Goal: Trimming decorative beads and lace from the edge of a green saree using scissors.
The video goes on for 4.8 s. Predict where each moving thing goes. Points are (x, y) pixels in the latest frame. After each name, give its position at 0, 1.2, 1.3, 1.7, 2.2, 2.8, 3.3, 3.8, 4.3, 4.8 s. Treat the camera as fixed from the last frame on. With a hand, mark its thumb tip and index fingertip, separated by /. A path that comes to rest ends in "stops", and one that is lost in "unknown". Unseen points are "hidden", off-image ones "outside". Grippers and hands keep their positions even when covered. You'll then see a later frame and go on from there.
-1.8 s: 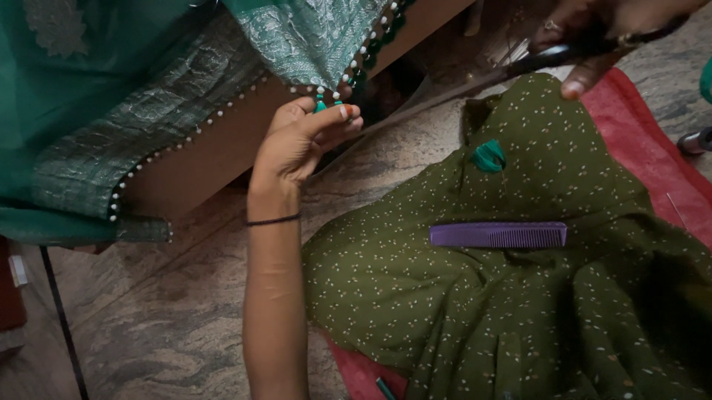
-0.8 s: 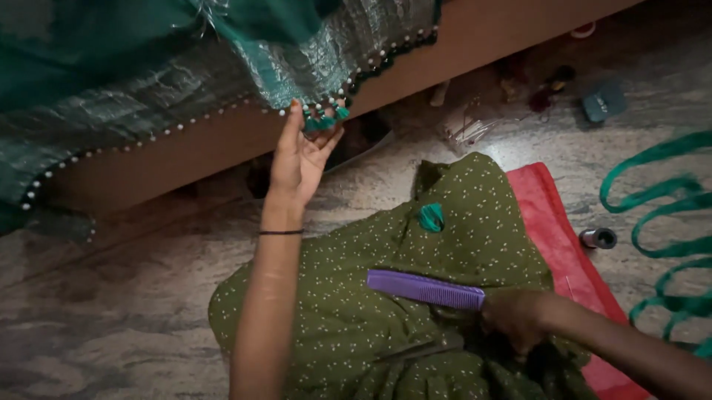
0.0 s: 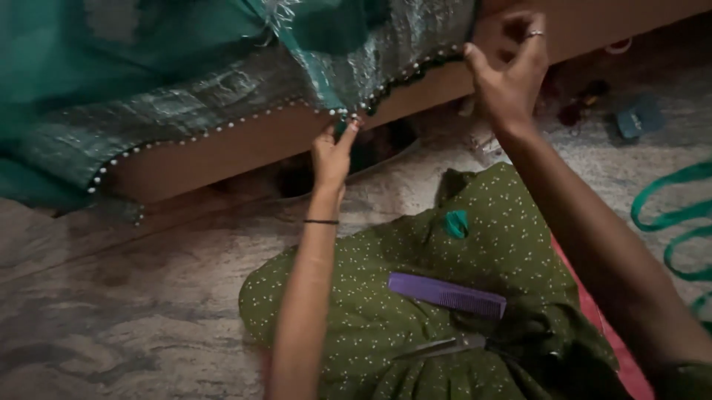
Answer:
green saree with beaded silver border: (228, 67) (250, 70) (246, 71) (246, 73) (244, 79) (253, 75) (257, 69) (272, 51) (265, 65) (263, 76)
left hand: (354, 124)/(356, 121) (369, 114)/(387, 106) (381, 113)/(392, 104) (385, 114)/(382, 107) (376, 109)/(372, 105) (387, 129)/(392, 121) (392, 137)/(400, 137) (359, 120)/(387, 100) (373, 123)/(386, 113) (380, 113)/(393, 105)
right hand: (461, 53)/(491, 35) (566, 14)/(562, 21) (560, 18)/(557, 24) (519, 50)/(511, 54) (444, 116)/(443, 119) (410, 120)/(412, 116) (410, 139)/(413, 136) (459, 105)/(467, 93) (512, 55)/(523, 49) (551, 22)/(557, 2)

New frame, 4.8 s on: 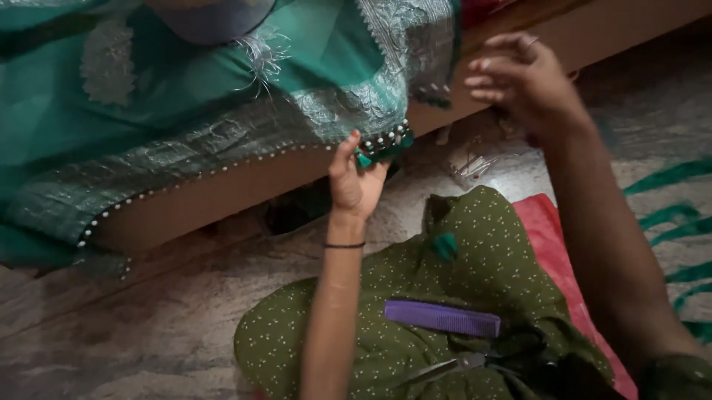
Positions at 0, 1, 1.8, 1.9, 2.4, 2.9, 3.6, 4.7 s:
black-handled scissors: (473, 360) (473, 360) (473, 360) (473, 360) (473, 360) (473, 360) (469, 355) (479, 200)
green saree with beaded silver border: (245, 111) (242, 127) (218, 149) (219, 151) (223, 148) (240, 127) (253, 119) (240, 123)
left hand: (352, 140)/(363, 133) (342, 146)/(347, 160) (345, 142)/(366, 122) (341, 144)/(365, 120) (335, 144)/(354, 135) (356, 142)/(365, 140) (381, 153)/(374, 153) (360, 170)/(360, 158)
right hand: (487, 63)/(490, 47) (552, 38)/(547, 46) (567, 106)/(563, 108) (568, 118)/(564, 118) unknown

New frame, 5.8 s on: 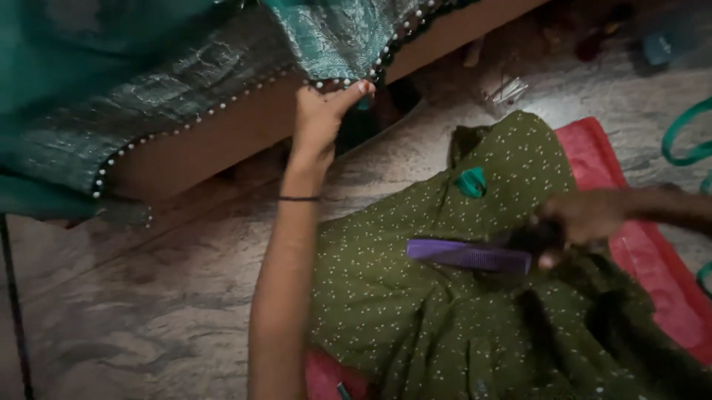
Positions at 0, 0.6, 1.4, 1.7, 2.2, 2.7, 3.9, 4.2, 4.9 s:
black-handled scissors: (503, 241) (493, 142) (476, 118) (477, 117) (476, 119) (478, 122) (480, 124) (479, 123) (486, 285)
green saree with beaded silver border: (200, 58) (190, 72) (193, 69) (192, 70) (192, 69) (193, 71) (196, 70) (194, 71) (208, 69)
left hand: (362, 86)/(361, 78) (331, 119)/(330, 107) (337, 117)/(322, 95) (340, 118)/(334, 100) (342, 118)/(320, 100) (345, 121)/(320, 97) (345, 118)/(320, 98) (348, 118)/(341, 104) (315, 94)/(341, 86)
right hand: (543, 267)/(547, 252) (543, 169)/(547, 151) (540, 138)/(548, 108) (549, 131)/(548, 102) (542, 137)/(569, 111) (546, 142)/(548, 105) (544, 144)/(544, 107) (539, 145)/(563, 118) (523, 309)/(525, 288)

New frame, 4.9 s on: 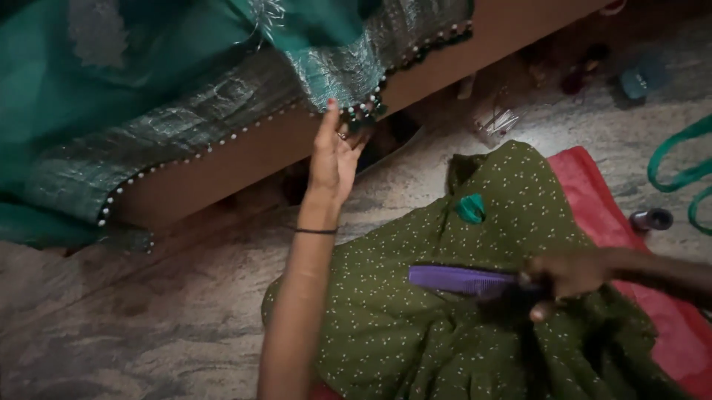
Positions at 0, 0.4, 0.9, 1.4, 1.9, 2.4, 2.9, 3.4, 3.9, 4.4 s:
black-handled scissors: (498, 292) (493, 310) (486, 311) (503, 295) (499, 179) (482, 153) (477, 145) (465, 140) stops
green saree with beaded silver border: (228, 83) (222, 81) (227, 72) (227, 85) (231, 83) (213, 84) (205, 85) (209, 85) stops
left hand: (329, 107)/(354, 99) (316, 109)/(332, 112) (348, 112)/(354, 107) (349, 108)/(328, 108) (337, 130)/(298, 117) (329, 141)/(289, 112) (330, 146)/(297, 120) (333, 141)/(299, 124) (338, 141)/(309, 125) (340, 136)/(308, 128)
right hand: (535, 317)/(537, 297) (534, 334)/(527, 315) (529, 341)/(520, 313) (554, 313)/(546, 295) (541, 209)/(552, 200) (540, 183)/(539, 158) (529, 176)/(541, 160) (510, 172)/(526, 152) (505, 169)/(522, 154) (514, 172)/(522, 159)

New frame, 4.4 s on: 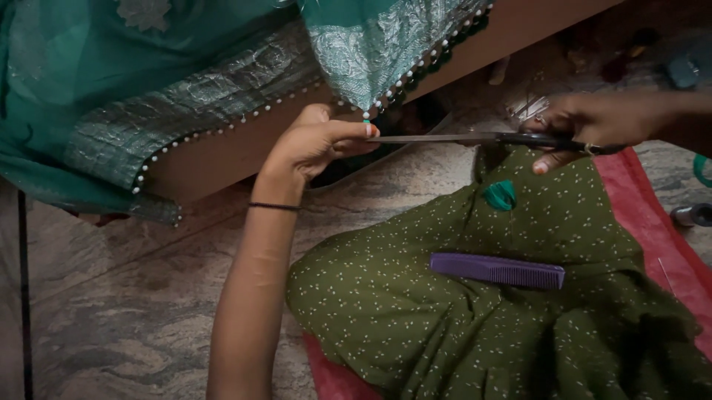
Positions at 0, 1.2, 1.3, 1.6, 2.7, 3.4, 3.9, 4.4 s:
black-handled scissors: (495, 138) (500, 144) (500, 144) (503, 144) (503, 145) (532, 232) (549, 307) (513, 293)
green saree with beaded silver border: (239, 69) (247, 70) (247, 70) (247, 68) (247, 70) (246, 62) (243, 62) (236, 54)
left hand: (365, 123)/(332, 115) (375, 126)/(373, 129) (374, 124)/(358, 122) (377, 124)/(360, 124) (382, 123)/(372, 123) (381, 123)/(352, 102) (378, 121)/(361, 116) (378, 124)/(341, 92)
right hand: (541, 170)/(549, 158) (539, 178)/(553, 161) (540, 177)/(561, 160) (546, 174)/(555, 165) (542, 180)/(557, 169) (547, 262)/(539, 238) (605, 333)/(593, 319) (413, 127)/(412, 120)

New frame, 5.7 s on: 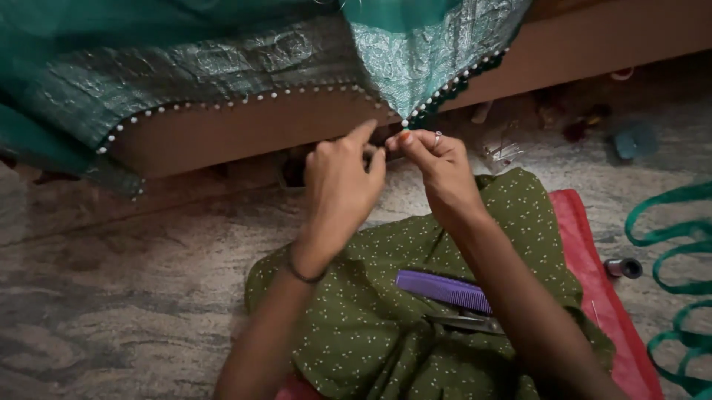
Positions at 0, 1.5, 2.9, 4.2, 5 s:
black-handled scissors: (489, 326) (489, 326) (495, 342) (532, 186) (522, 187)
green saree with beaded silver border: (261, 50) (280, 59) (323, 56) (317, 53) (322, 61)
left hand: (379, 150)/(370, 119) (422, 141)/(413, 137) (463, 121)/(473, 117) (444, 114)/(449, 115) (431, 122)/(443, 124)
right hand: (403, 136)/(390, 147) (442, 148)/(441, 153) (524, 358)/(511, 343) (514, 257)/(536, 231) (505, 249)/(524, 230)

